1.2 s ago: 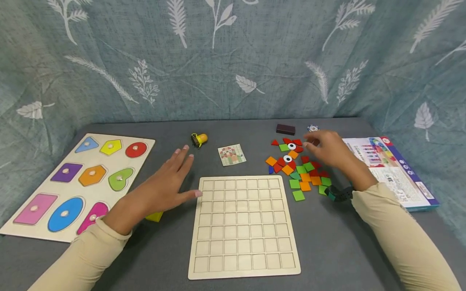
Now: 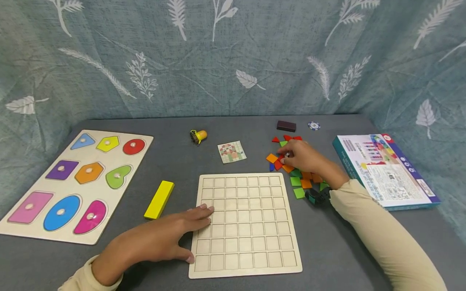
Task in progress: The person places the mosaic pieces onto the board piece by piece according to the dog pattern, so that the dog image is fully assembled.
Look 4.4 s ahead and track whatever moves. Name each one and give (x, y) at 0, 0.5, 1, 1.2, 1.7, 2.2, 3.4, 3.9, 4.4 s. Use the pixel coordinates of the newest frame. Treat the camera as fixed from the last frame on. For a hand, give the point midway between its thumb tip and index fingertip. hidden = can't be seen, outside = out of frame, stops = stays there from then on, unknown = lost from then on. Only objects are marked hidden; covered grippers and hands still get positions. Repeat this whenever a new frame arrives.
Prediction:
red quarter-circle mosaic piece: (282, 160) (282, 158) (280, 154) (275, 154) (256, 158) (235, 169) (220, 183) stops
left hand: (197, 239) (198, 245) (197, 247) (197, 247) (199, 247) stops
right hand: (269, 156) (270, 156) (267, 152) (263, 151) (246, 157) (226, 167) (210, 178) (213, 180) (225, 166)

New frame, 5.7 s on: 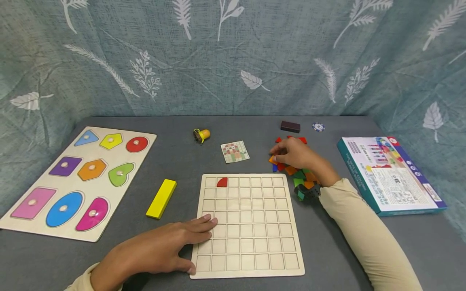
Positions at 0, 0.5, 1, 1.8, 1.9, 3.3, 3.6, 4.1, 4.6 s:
orange square mosaic piece: (274, 160) (273, 161) (274, 160) (259, 166) (258, 166) (234, 182) stops
right hand: (262, 156) (261, 158) (262, 157) (248, 161) (247, 162) (224, 177) (223, 178) (223, 179) (230, 174)

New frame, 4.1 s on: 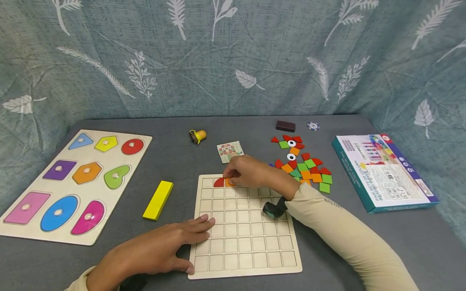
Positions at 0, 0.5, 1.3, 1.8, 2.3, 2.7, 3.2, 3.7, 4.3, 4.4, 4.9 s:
red quarter-circle mosaic piece: (306, 156) (306, 156) (306, 156) (306, 156) (306, 156) (305, 155) (304, 152) (303, 152) (280, 161) (277, 163) (259, 168)
right hand: (219, 179) (226, 174) (256, 160) (280, 150) (289, 149) (293, 153) (290, 153) (289, 150) (269, 157) (264, 159) (247, 165)

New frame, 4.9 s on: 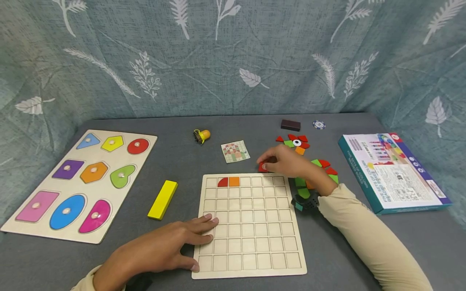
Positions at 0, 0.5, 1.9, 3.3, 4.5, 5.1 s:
red quarter-circle mosaic piece: (263, 168) (248, 176) (245, 182) stops
right hand: (251, 164) (237, 173) (234, 180) (280, 162) (287, 164) (286, 165)

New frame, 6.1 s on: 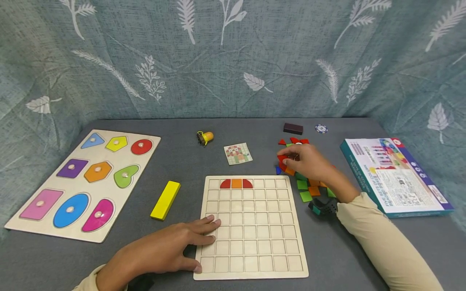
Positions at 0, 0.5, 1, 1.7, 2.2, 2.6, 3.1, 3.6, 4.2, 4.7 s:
red quarter-circle mosaic piece: (282, 159) (268, 159) (244, 169) (219, 185) (213, 194) stops
right hand: (271, 158) (256, 159) (233, 170) (210, 183) (204, 190) (203, 190) (203, 194) (212, 181) (245, 171) (266, 170)

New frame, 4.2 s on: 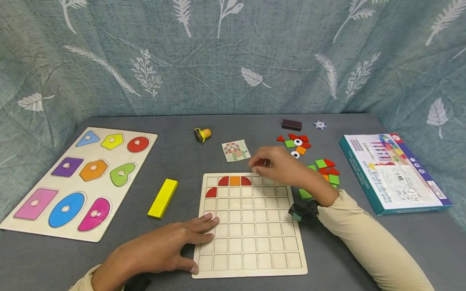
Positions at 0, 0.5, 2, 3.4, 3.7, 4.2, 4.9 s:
green square mosaic piece: (301, 181) (301, 181) (301, 182) (286, 178) (272, 182) (244, 190) (216, 199)
left hand: (201, 250) (200, 250) (199, 258) stops
right hand: (242, 168) (264, 167) (287, 179) (274, 173) (260, 176) (232, 185) (205, 195)

